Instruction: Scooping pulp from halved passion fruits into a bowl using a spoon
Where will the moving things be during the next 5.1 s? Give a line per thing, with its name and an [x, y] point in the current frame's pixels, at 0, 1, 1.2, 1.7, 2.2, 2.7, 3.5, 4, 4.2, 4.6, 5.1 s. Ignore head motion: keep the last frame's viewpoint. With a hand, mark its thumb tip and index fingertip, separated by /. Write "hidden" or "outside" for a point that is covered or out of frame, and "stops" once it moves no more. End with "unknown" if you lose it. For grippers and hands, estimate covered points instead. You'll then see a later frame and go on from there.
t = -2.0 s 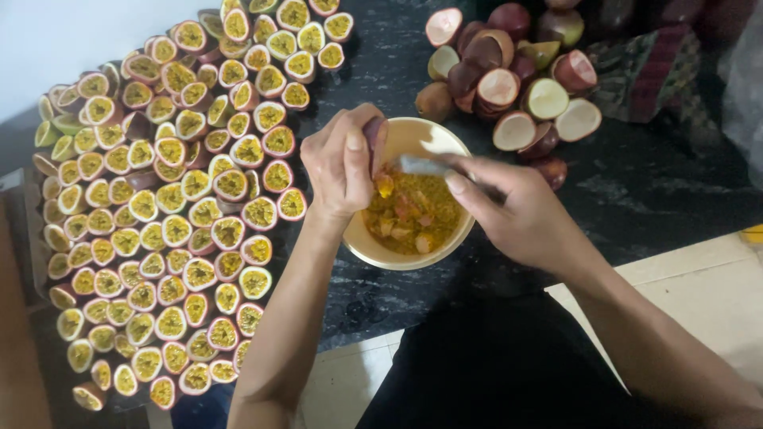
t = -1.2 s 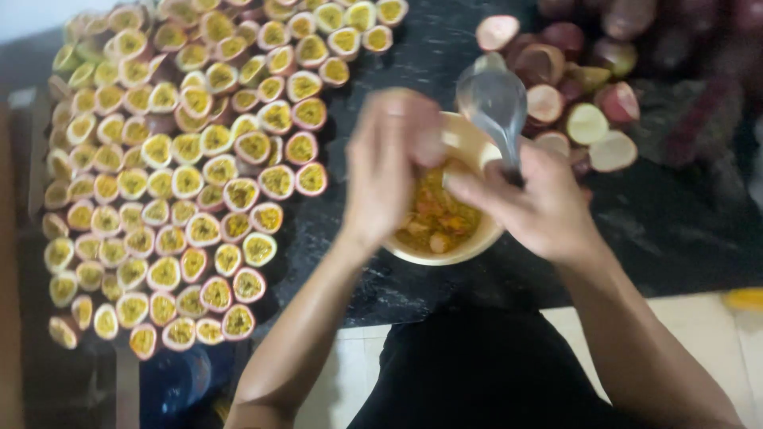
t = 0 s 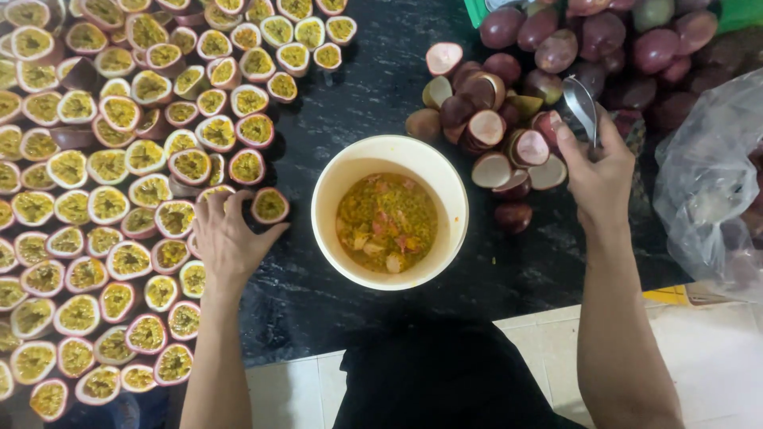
metal spoon: [584, 112] [463, 126] [397, 150] [364, 168] [387, 200] [398, 185] [403, 198] [421, 197] [431, 191] [417, 139] [382, 156]
purple passion fruit half: [269, 206] [193, 165] [267, 156] [344, 168] [371, 183] [380, 170] [389, 170] [399, 165] [391, 159] [406, 172] [368, 187]
left hand: [284, 225]/[245, 193] [138, 169]/[221, 131] [207, 121]/[296, 146] [322, 123]/[362, 141] [367, 153]/[356, 183] [372, 146]/[361, 184] [387, 146]/[379, 168] [402, 137]/[387, 157] [392, 129]/[390, 152] [386, 146]/[400, 136] [331, 164]/[349, 136]
right hand: [558, 123]/[576, 98] [491, 144]/[482, 163] [432, 178]/[416, 139] [393, 192]/[376, 154] [408, 215]/[384, 180] [418, 202]/[396, 168] [431, 213]/[403, 185] [450, 208]/[427, 180] [459, 204]/[441, 177] [400, 177]/[405, 174] [360, 218]/[370, 185]

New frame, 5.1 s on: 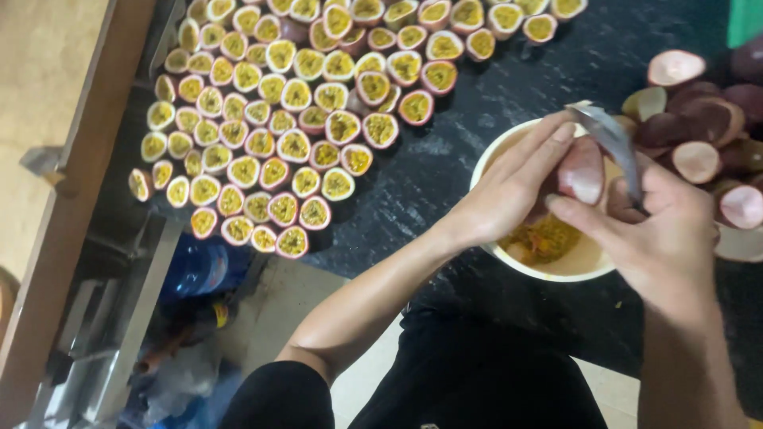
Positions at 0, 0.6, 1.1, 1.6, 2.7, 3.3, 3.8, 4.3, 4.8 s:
metal spoon: [615, 145] outside outside outside [645, 182] [625, 147] [608, 153] [625, 165] [617, 184]
purple passion fruit half: [578, 172] outside outside hidden outside stops
green passion fruit half: [337, 185] [337, 185] [348, 195] [477, 135] [547, 168] [539, 129] [569, 136] [567, 146] [589, 146]
left hand: [564, 132]/[577, 114] [361, 202]/[316, 162] [372, 207]/[339, 182] [452, 122]/[512, 75] [580, 199]/[559, 155] [552, 77]/[563, 136] [584, 100]/[569, 138] [585, 118]/[554, 143] [621, 112]/[599, 149]
right hand: [553, 197]/[579, 170] [749, 193]/outside [751, 202]/outside outside [663, 213]/[670, 174] [648, 188]/[649, 143] [626, 182]/[623, 142] [648, 192]/[640, 153] [645, 218]/[632, 174]

